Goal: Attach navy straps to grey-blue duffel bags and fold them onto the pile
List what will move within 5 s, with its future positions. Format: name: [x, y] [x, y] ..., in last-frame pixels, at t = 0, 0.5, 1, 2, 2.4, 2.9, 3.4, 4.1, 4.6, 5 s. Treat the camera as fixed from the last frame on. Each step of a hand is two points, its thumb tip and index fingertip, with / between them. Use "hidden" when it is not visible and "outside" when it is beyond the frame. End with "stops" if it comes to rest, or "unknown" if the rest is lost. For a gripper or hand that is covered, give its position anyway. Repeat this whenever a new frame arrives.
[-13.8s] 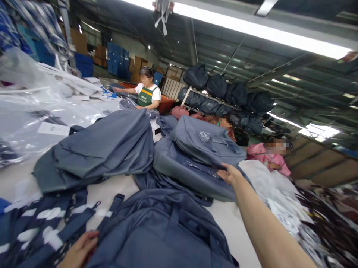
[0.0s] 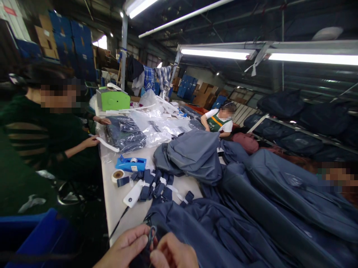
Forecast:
grey-blue duffel bag: [193, 242] [192, 244] [183, 240] [169, 233] [166, 236] [161, 235] [202, 249] [202, 249] [203, 254] [198, 241]
navy strap with white wrap: [147, 252] outside [144, 253] [136, 231] [135, 233] [130, 239] [157, 236] [173, 234] [179, 229] [171, 252]

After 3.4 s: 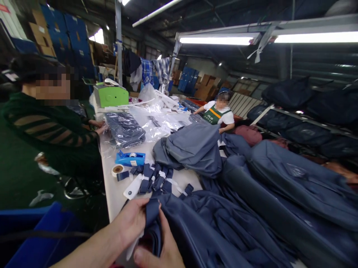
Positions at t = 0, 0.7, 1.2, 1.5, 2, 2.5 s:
grey-blue duffel bag: [193, 238] [193, 238] [197, 243] [192, 231] [213, 265] outside
navy strap with white wrap: [151, 227] [165, 225] [173, 221] [164, 242] [186, 256] [186, 262]
left hand: [153, 201]/[159, 197] [169, 211]/[170, 213] [167, 263]/[165, 266] outside [161, 246]/[160, 245] [155, 215]/[154, 214]
right hand: [144, 248]/[150, 211] [164, 224]/[157, 217] [177, 234]/[168, 217] outside/[163, 247] outside/[188, 249] outside/[207, 267]

